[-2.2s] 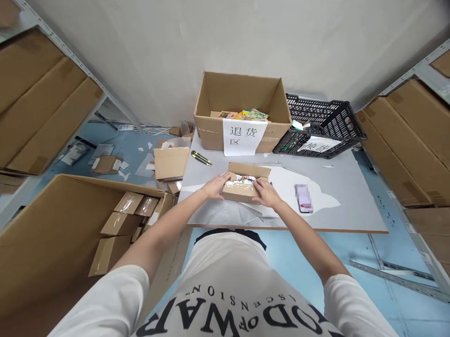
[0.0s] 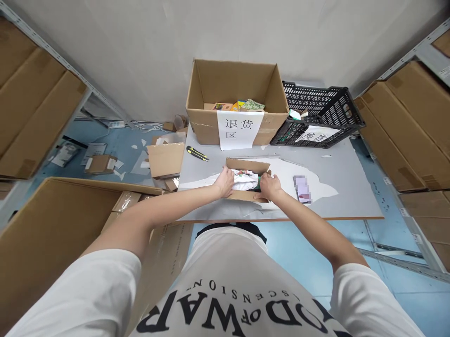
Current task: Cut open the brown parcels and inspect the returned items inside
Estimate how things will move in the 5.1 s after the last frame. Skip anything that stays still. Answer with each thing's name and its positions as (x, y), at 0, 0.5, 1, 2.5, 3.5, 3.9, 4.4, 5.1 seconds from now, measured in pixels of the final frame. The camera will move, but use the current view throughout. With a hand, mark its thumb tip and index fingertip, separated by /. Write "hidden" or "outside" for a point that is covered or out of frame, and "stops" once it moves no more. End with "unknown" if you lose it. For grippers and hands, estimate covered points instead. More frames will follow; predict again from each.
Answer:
green and white product box: (258, 183) (258, 183) (258, 183) hidden (241, 180) (238, 181) (243, 182) (240, 175)
larger crumpled white paper: (244, 182) (244, 182) (244, 182) (247, 179) (215, 185) (203, 187) stops
smaller crumpled white paper: hidden hidden hidden (244, 173) (195, 179) (174, 182) (182, 180) (182, 180)
left hand: (236, 194)/(236, 184) (231, 198)/(225, 171) (231, 202)/(221, 174) (244, 185)/(245, 171) unknown
right hand: (256, 195)/(260, 180) (261, 198)/(268, 177) (258, 202)/(269, 178) (251, 184)/(251, 173) (254, 182)/(250, 176) (239, 184)/(228, 180) (239, 189)/(224, 183) (246, 185)/(239, 167)

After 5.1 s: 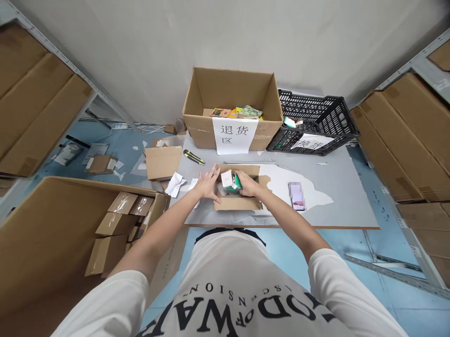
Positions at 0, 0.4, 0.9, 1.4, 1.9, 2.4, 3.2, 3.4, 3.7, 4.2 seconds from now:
small brown cardboard parcel: (238, 187) (236, 179) (236, 162) stops
green and white product box: (231, 181) (249, 167) (266, 180) (252, 189) (250, 191) (251, 191) stops
left hand: (221, 202)/(220, 168) (222, 194)/(220, 161) (221, 177)/(218, 147) (216, 161)/(216, 152) (238, 201)/(237, 186) (252, 202)/(247, 181) (251, 190)/(244, 181) (253, 190)/(245, 181) (244, 188)/(247, 182) (250, 205)/(246, 183)
right hand: (239, 191)/(233, 172) (249, 179)/(255, 157) (267, 196)/(277, 171) (250, 199)/(257, 183) (250, 202)/(255, 182) (257, 205)/(257, 183) (255, 214)/(245, 212) (257, 212)/(249, 208) (259, 204)/(256, 195) (256, 198)/(253, 191)

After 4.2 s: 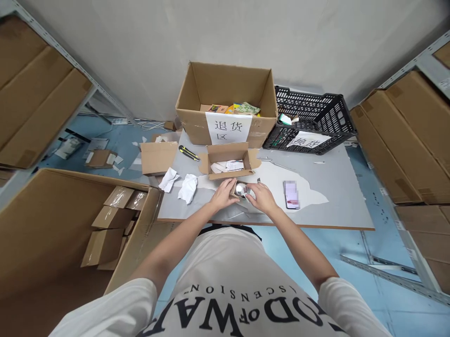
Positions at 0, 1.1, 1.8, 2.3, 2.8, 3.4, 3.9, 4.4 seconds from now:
light blue thermos bottle: (240, 189) (239, 188) (241, 185) (251, 174) (260, 185) (262, 194) (263, 194) (264, 181)
left hand: (241, 202)/(238, 180) (244, 200)/(240, 181) (244, 200)/(240, 180) (244, 205)/(235, 174) (254, 207)/(254, 184) (258, 215)/(256, 196) (256, 209)/(261, 197) (267, 209)/(252, 190)
right hand: (246, 195)/(244, 188) (244, 194)/(237, 183) (257, 186)/(245, 177) (265, 172)/(251, 161) (273, 161)/(264, 149) (278, 175)/(258, 171) (278, 170)/(262, 165) (274, 163)/(275, 154)

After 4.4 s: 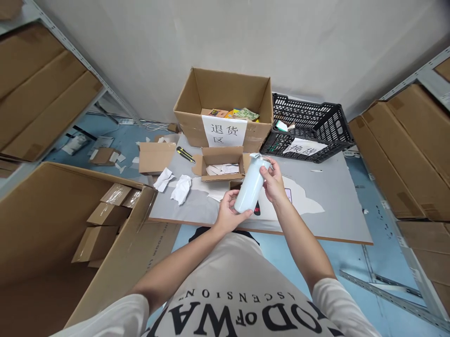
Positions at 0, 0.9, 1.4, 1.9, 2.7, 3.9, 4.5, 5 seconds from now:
green and white product box: (236, 186) (236, 186) hidden hidden (228, 191) stops
light blue thermos bottle: (252, 185) (242, 185) (232, 189) (230, 191) (248, 169) (238, 184) (235, 190) (235, 191)
left hand: (253, 213)/(240, 194) (245, 213)/(234, 190) (218, 205)/(237, 197) (216, 201)/(240, 201) (230, 199)/(228, 181) stops
right hand: (262, 167)/(265, 159) (251, 169)/(257, 160) (254, 171)/(253, 159) (247, 170)/(249, 162) (264, 168)/(276, 159) (245, 194)/(247, 181) (237, 199)/(238, 192) (239, 198)/(236, 191)

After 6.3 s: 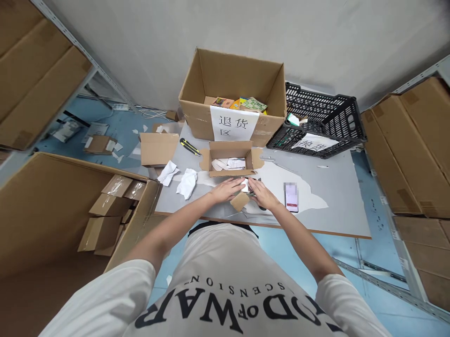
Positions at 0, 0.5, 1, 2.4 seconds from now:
green and white product box: (243, 192) (250, 187) (248, 186) (362, 91)
left hand: (235, 196)/(247, 188) (247, 189)/(246, 182) (242, 190)/(240, 180) (214, 202)/(214, 199)
right hand: (252, 196)/(248, 180) (247, 201)/(262, 175) (247, 198)/(244, 182) (367, 97)/(395, 84)

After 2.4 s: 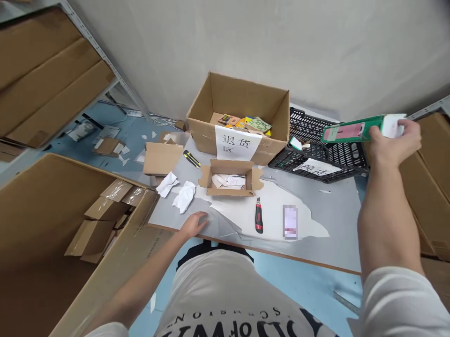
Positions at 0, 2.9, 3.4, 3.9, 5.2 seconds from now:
small brown cardboard parcel: (231, 178) (226, 182) (183, 164) (138, 119) hidden
green and white product box: (362, 130) (309, 150) stops
larger crumpled white paper: (184, 197) hidden hidden (121, 145) hidden
smaller crumpled white paper: (167, 184) hidden hidden (107, 137) hidden
right hand: (369, 133)/(396, 125) (239, 199)/(243, 197) (200, 190)/(202, 185) (174, 168)/(183, 148) (284, 226)/(293, 223)

